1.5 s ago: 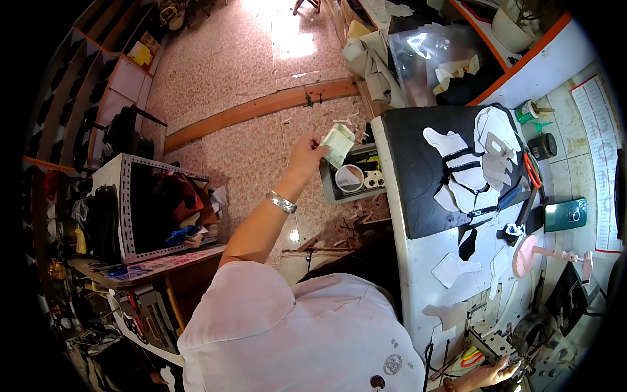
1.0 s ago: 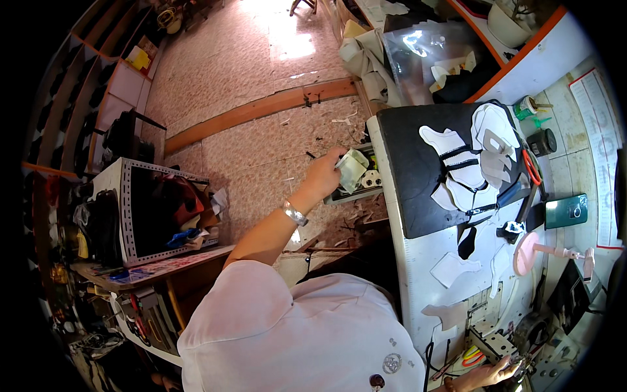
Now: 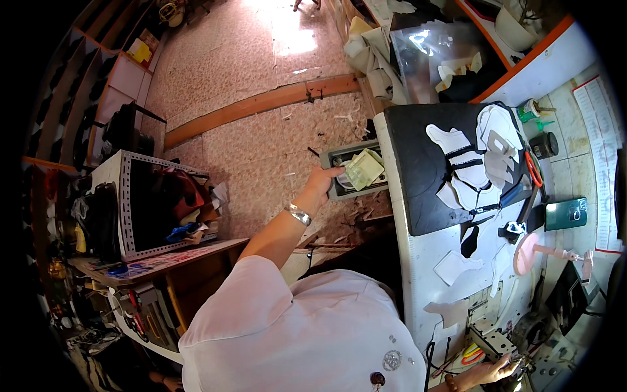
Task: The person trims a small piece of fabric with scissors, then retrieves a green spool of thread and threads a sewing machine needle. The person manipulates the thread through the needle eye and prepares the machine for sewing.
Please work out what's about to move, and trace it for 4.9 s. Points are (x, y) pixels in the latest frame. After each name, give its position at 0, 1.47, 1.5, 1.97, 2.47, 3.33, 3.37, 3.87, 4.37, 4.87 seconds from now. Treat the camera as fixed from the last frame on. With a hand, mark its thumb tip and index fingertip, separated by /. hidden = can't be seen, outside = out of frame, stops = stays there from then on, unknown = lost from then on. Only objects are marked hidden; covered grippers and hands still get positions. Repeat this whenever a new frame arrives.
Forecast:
gray drawer: (353, 172) (331, 175) (331, 175) (352, 170) hidden hidden hidden hidden hidden hidden
green needle holder: hidden hidden hidden (426, 199) (473, 296) (466, 303) (467, 303) (469, 297) (468, 299) (474, 299)
clear plastic lid with yellow label: hidden hidden hidden (415, 195) (469, 287) (459, 279) (459, 281) hidden hidden hidden
left hand: (343, 168)/(343, 165) (320, 174)/(320, 168) (320, 174)/(320, 168) (343, 168)/(342, 158) (411, 162)/(406, 141) (459, 283)/(468, 275) (460, 287)/(467, 278) (471, 288)/(469, 285) (468, 301)/(479, 298) (480, 291)/(479, 289)
right hand: (510, 357)/(516, 357) (366, 169)/(367, 159) (366, 169)/(366, 160) (425, 211)/(427, 188) (463, 302)/(478, 286) (458, 309)/(476, 303) (457, 309)/(477, 303) (458, 301)/(479, 298) (457, 303)/(478, 298) (462, 303)/(484, 304)

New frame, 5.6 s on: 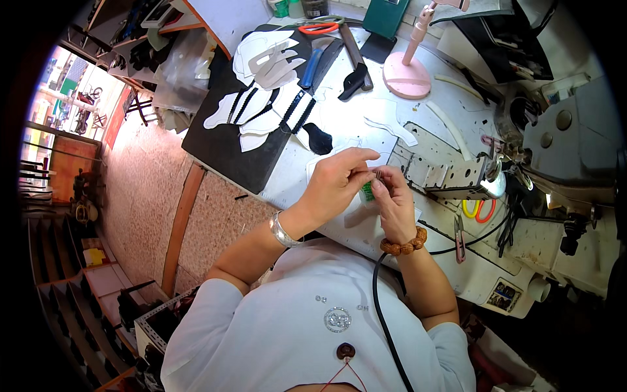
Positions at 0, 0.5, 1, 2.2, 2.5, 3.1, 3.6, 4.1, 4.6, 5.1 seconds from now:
green needle holder: (368, 190) (361, 187) (363, 188) (376, 174) (371, 193) (364, 202) (362, 205) (354, 209) (239, 209) (215, 186)
clear plastic lid with yellow label: hidden hidden hidden (337, 175) (348, 180) (348, 198) (343, 204) (338, 208) hidden hidden
left hand: (369, 174)/(376, 158) (361, 159)/(361, 156) (363, 170)/(358, 169) (335, 183)/(335, 161) (345, 172)/(358, 167) (351, 202)/(357, 172) (350, 214)/(360, 185) (345, 214)/(358, 188) (227, 195)/(234, 194) (202, 179)/(213, 179)
right hand: (374, 180)/(370, 171) (368, 173)/(361, 174) (372, 176)/(365, 174) (382, 174)/(381, 156) (378, 189)/(380, 159) (346, 232)/(371, 170) (343, 233)/(367, 172) (338, 244)/(359, 166) (332, 203)/(339, 171) (321, 151)/(319, 145)

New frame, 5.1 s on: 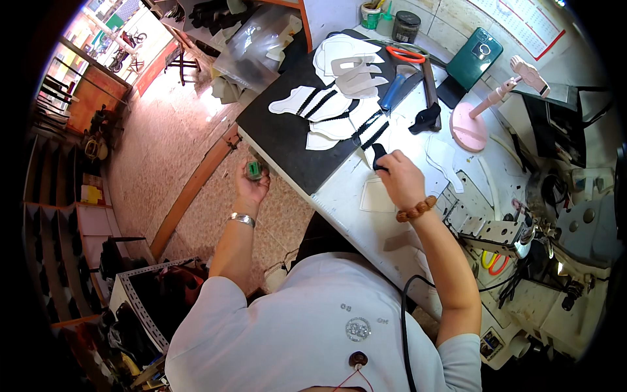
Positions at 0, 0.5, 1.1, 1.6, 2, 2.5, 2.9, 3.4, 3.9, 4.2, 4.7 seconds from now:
sewing machine needle: hidden hidden hidden (454, 243) (438, 269) (442, 282) (444, 290) (447, 300) (427, 288) (425, 289) (415, 242)
left hand: (244, 159)/(255, 163) (263, 171)/(244, 162) (268, 172)/(262, 162) (256, 143)/(263, 139) (426, 267)/(443, 267) (448, 309)/(452, 311) (445, 315)/(449, 314) (446, 295)/(446, 293) (421, 285)/(422, 285) (417, 288)/(418, 286) (407, 244)/(406, 244)
right hand: (381, 173)/(382, 167) (353, 171)/(356, 172) (381, 185)/(383, 184) (460, 243)/(461, 246) (441, 266)/(442, 265) (444, 311)/(444, 314) (452, 320)/(448, 317) (448, 298)/(446, 299) (432, 292)/(432, 292) (428, 291)/(433, 291) (494, 230)/(495, 224)

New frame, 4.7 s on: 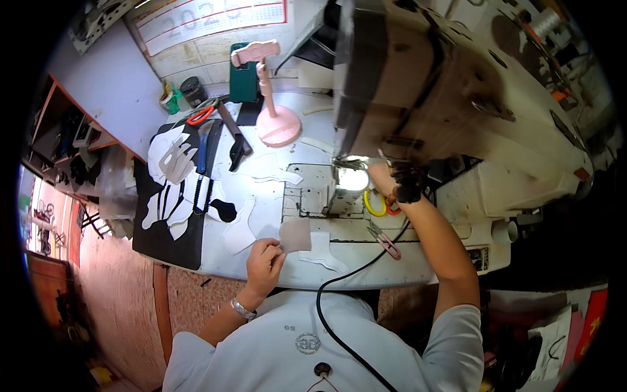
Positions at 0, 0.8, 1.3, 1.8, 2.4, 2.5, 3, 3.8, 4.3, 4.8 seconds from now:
steel ruler: hidden hidden (395, 233) (350, 251) (400, 210) (410, 201) (380, 177) (372, 168) stops
sewing machine needle: (282, 250) (312, 242) (338, 235) (331, 245) hidden hidden hidden hidden hidden hidden
left hand: (278, 256)/(275, 257) (255, 241)/(251, 241) (335, 246)/(330, 248) (328, 248)/(324, 249) (254, 223)/(248, 223) (254, 224)/(247, 223) (308, 189)/(301, 170) (330, 175)/(324, 159) (335, 170)/(328, 158) (333, 168)/(324, 155)
right hand: (369, 175)/(367, 170) (366, 126)/(365, 119) (432, 246)/(440, 234) (367, 258)/(364, 240) (465, 226)/(470, 198) (419, 215)/(422, 195) (375, 186)/(383, 174) (380, 170)/(381, 160) (378, 170)/(379, 164) (376, 174)/(379, 160)

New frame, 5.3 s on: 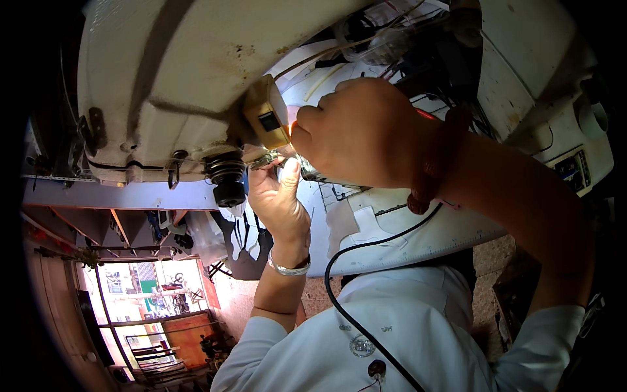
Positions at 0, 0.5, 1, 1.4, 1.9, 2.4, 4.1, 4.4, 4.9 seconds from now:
sewing machine needle: hidden hidden hidden (310, 152) (326, 173) (335, 244) hidden hidden hidden
left hand: (289, 161)/(279, 156) (289, 169)/(283, 156) (292, 164)/(285, 152) (275, 183)/(273, 171) (300, 213)/(296, 202) (326, 242)/(335, 246) (408, 260)/(406, 264) (457, 253)/(470, 247) (454, 208)/(472, 195)
right hand: (331, 145)/(326, 137) (329, 133)/(317, 119) (353, 131)/(347, 120) (312, 151)/(313, 145) (329, 178)/(327, 175) (337, 241)/(337, 236) (535, 339)/(538, 339) unknown

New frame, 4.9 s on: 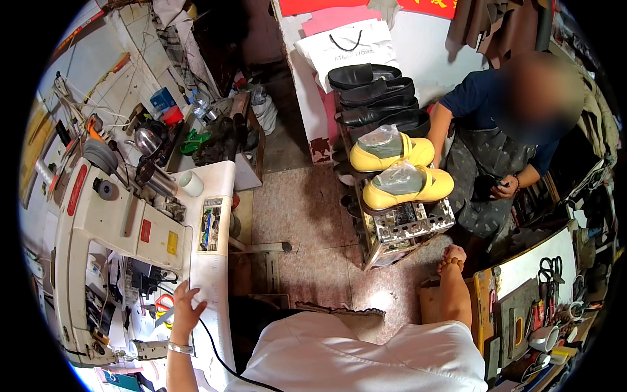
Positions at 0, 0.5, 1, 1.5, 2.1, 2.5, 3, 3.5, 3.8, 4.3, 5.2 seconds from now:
sewing machine needle: hidden hidden hidden hidden (195, 383) (180, 365) (161, 364) (151, 357) stops
sewing machine needle: hidden hidden hidden hidden (204, 350) (178, 363) (161, 361) (154, 354) stops
left hand: (204, 305)/(198, 291) (184, 301)/(178, 289) (158, 323)/(149, 311) outside (194, 383)/(192, 385) (176, 366)/(178, 368) (160, 367)/(159, 369) (152, 361)/(150, 360) stops
right hand: (452, 246)/(449, 247) (489, 146)/(490, 145) outside (207, 200)/(200, 195) (203, 347)/(203, 349) (176, 362)/(178, 362) (154, 356)/(157, 357) (147, 350)/(150, 351) stops

